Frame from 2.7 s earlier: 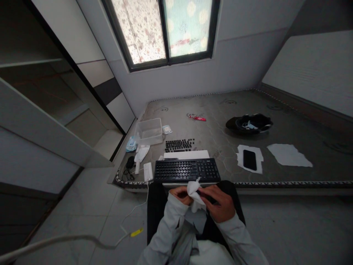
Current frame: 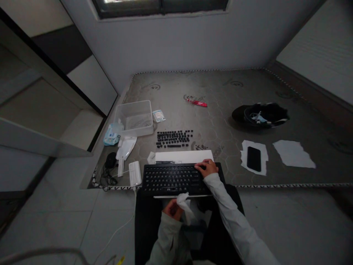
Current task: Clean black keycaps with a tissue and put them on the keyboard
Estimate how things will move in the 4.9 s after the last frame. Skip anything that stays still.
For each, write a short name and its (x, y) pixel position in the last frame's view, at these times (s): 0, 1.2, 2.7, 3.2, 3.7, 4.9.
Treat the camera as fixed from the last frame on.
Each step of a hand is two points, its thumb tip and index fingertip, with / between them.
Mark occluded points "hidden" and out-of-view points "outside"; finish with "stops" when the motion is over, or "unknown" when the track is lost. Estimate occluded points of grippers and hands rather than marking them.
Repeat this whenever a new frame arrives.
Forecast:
white tissue: (185, 204) hidden hidden hidden (174, 219) (216, 264)
black keycap: hidden hidden (193, 130) (197, 141) (205, 165) hidden
right hand: (196, 166)/(196, 165) (197, 165)/(198, 167) (192, 130)/(193, 130) (193, 129)/(194, 129) (206, 166)/(206, 165) outside/(216, 245)

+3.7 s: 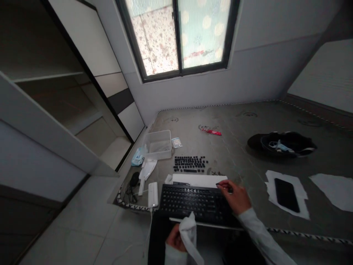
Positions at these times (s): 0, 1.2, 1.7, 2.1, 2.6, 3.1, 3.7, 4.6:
white tissue: (189, 232) outside outside outside outside outside outside outside
left hand: (191, 234)/(188, 230) outside outside/(220, 261) outside outside outside outside outside
right hand: (218, 186)/(218, 185) outside/(227, 257) outside outside/(221, 261) outside/(224, 262) outside outside outside

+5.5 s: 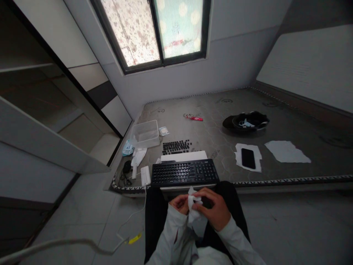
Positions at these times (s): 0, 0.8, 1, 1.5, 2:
white tissue: (194, 206) (194, 209) (193, 207) (183, 196) (183, 194)
black keycap: (195, 201) (197, 194) (198, 192) (200, 188) (195, 185)
right hand: (193, 204)/(193, 196) (195, 200)/(191, 196) (194, 199)/(191, 197) (199, 190)/(200, 187) (195, 187)/(195, 184)

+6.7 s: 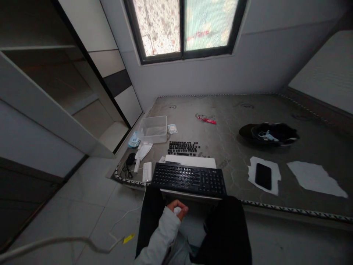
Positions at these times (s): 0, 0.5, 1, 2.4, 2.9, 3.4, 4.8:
white tissue: (178, 211) (188, 200) (195, 200) hidden hidden hidden (193, 220)
black keycap: hidden hidden hidden (197, 140) (196, 142) (200, 148) hidden
left hand: (187, 207)/(184, 211) (191, 200)/(187, 197) (192, 195)/(189, 193) unknown

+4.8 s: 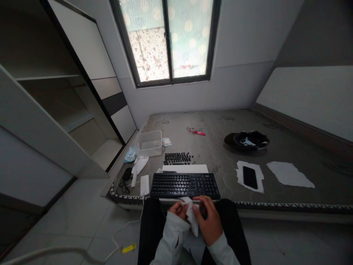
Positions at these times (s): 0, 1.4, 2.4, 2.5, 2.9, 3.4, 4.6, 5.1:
white tissue: (191, 212) (196, 213) (198, 213) (197, 212) (192, 205) (191, 209) (190, 215) (193, 217)
left hand: (188, 204)/(188, 202) (191, 207)/(191, 209) unknown
right hand: (194, 205)/(193, 199) (192, 214)/(189, 206) (196, 207)/(193, 209) (196, 205)/(193, 208) (193, 208)/(190, 203) (196, 207)/(192, 200) (195, 213)/(192, 207) (195, 207)/(191, 207)

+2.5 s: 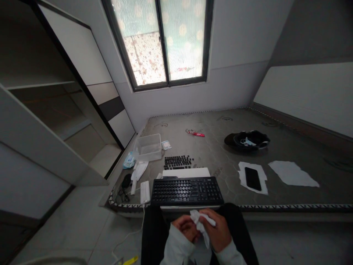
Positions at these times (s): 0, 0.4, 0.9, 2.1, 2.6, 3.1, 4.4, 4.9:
white tissue: (201, 224) (195, 216) (194, 220) (194, 228) (197, 230) (197, 227) (186, 219) (180, 216)
black keycap: hidden hidden (193, 217) (198, 220) hidden hidden (192, 211) (196, 205)
left hand: (199, 222)/(198, 223) (191, 218)/(191, 216) unknown
right hand: (199, 216)/(197, 219) (197, 219)/(193, 213) (200, 218)/(195, 210) (199, 225)/(196, 218) (199, 218)/(194, 219) (198, 217)/(194, 217) (193, 215)/(191, 209) (196, 207)/(195, 205)

